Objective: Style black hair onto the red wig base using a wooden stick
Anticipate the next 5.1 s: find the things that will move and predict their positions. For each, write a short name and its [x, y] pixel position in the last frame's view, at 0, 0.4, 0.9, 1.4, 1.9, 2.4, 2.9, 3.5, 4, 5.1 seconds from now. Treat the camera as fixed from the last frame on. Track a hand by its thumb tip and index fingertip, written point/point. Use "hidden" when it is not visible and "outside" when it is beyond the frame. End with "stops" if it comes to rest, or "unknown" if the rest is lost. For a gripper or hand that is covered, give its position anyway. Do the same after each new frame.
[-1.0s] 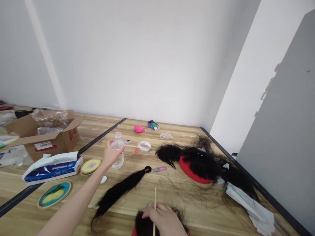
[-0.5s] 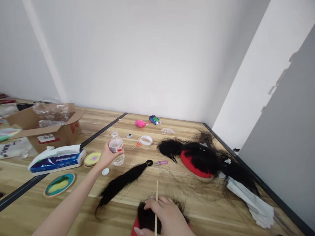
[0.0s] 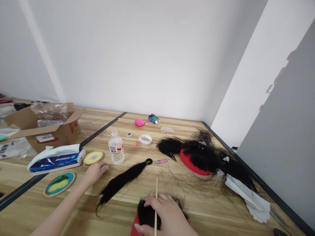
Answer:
white bottle cap: [105, 168] [105, 125] [115, 131] stops
tied black hair bundle: [123, 180] [123, 180] [123, 180] [123, 180] [119, 178] [130, 174] [131, 183] [125, 193] [130, 195] [136, 208]
wooden stick: [156, 208] [156, 207] [156, 207] [156, 208] [156, 207] [155, 205] [154, 206] [142, 211] [158, 209] [152, 206]
left hand: [109, 164]/[107, 162] [109, 127]/[106, 124] [117, 131]/[115, 129] unknown
right hand: [140, 234]/[143, 210] [140, 234]/[143, 209] [139, 234]/[144, 208] [139, 235]/[143, 209] [140, 234]/[143, 208] [136, 225]/[141, 204] [141, 205]/[143, 189] [119, 199]/[120, 195] [133, 191]/[134, 197] [134, 200]/[140, 184]

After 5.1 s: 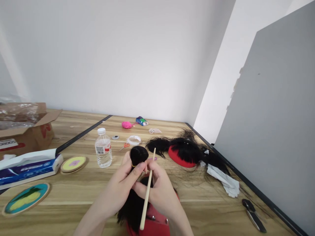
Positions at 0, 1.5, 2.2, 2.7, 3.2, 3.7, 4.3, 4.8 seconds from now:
tied black hair bundle: [135, 187] [131, 186] [126, 181] [135, 177] [130, 180] [131, 177] [132, 179] [135, 175]
wooden stick: [149, 187] [163, 183] [164, 186] [141, 188] [154, 188] [143, 189] [145, 189] [136, 188]
left hand: [145, 164]/[149, 159] [140, 158]/[139, 157] [132, 154]/[132, 155] [135, 155]/[134, 155] [134, 152]/[134, 152] [133, 150]/[132, 149] [136, 152]/[136, 151] [125, 149]/[124, 150]
right hand: [131, 185]/[136, 171] [140, 169]/[139, 169] [145, 179]/[146, 170] [134, 181]/[132, 176] [143, 176]/[142, 168] [137, 186]/[129, 181] [138, 180]/[137, 167] [136, 186]/[130, 171]

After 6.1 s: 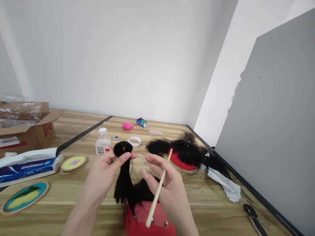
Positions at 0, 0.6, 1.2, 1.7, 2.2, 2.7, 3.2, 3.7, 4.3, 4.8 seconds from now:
tied black hair bundle: [124, 177] [118, 177] [140, 181] [141, 183] [145, 183] [145, 182] [144, 181] [144, 179] [144, 178] [144, 182]
wooden stick: [160, 186] [199, 176] [146, 184] [149, 193] [159, 189] [153, 188] [152, 188] [151, 187] [150, 188] [158, 187]
left hand: [133, 153]/[132, 154] [128, 150]/[126, 150] [150, 164]/[153, 166] [149, 163]/[148, 167] [132, 156]/[129, 149] [142, 164]/[146, 164] [142, 165]/[146, 165] [138, 164]/[144, 165] [137, 160]/[141, 159] [133, 157]/[133, 155]
right hand: [144, 176]/[146, 158] [183, 161]/[182, 155] [135, 182]/[136, 162] [138, 171]/[133, 172] [144, 168]/[148, 180] [143, 170]/[140, 178] [143, 170]/[138, 177] [142, 172]/[139, 181] [142, 175]/[142, 184] [144, 170]/[146, 181]

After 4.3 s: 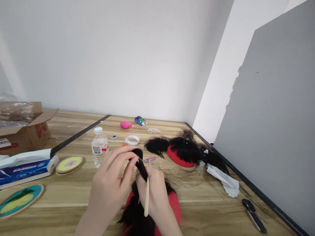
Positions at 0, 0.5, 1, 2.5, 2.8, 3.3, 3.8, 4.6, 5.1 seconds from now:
tied black hair bundle: [141, 178] [141, 182] [141, 184] [140, 180] [139, 177] [149, 185] [132, 194] [134, 192] [140, 186]
wooden stick: [148, 187] [156, 187] [162, 187] [140, 190] [149, 188] [160, 178] [189, 176] [166, 181] [164, 179]
left hand: [133, 160]/[137, 158] [129, 157]/[128, 155] [138, 164]/[144, 162] [145, 160]/[151, 163] [140, 156]/[144, 161] [151, 173]/[159, 171] [153, 171]/[146, 178] [154, 170]/[153, 151] [153, 176]/[154, 158]
right hand: [139, 174]/[139, 184] [141, 169]/[144, 181] [139, 169]/[144, 180] [142, 175]/[139, 167] [137, 182]/[133, 179] [145, 169]/[152, 148] [166, 169]/[165, 145] [146, 170]/[153, 149] [150, 171]/[154, 150]

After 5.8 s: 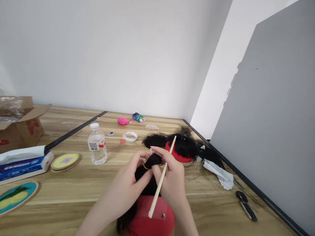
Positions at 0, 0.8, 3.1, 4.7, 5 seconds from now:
tied black hair bundle: [140, 178] [138, 179] [115, 182] [115, 170] [114, 171]
wooden stick: [163, 176] [167, 180] [153, 190] hidden [241, 215]
left hand: [153, 168]/[154, 154] [154, 167]/[154, 161] [121, 151]/[132, 156] [116, 140]/[116, 151] [116, 140]/[116, 151]
right hand: [156, 167]/[150, 150] [156, 165]/[151, 159] [130, 199]/[138, 222] unknown

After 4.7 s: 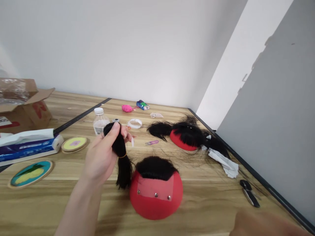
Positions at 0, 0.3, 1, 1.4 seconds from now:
tied black hair bundle: [122, 154] [121, 155] [117, 159] [123, 169]
wooden stick: hidden [267, 209] [144, 186] [147, 187]
left hand: [122, 123]/[122, 135] [122, 123]/[123, 135] [114, 121]/[113, 141] [115, 122]/[114, 145]

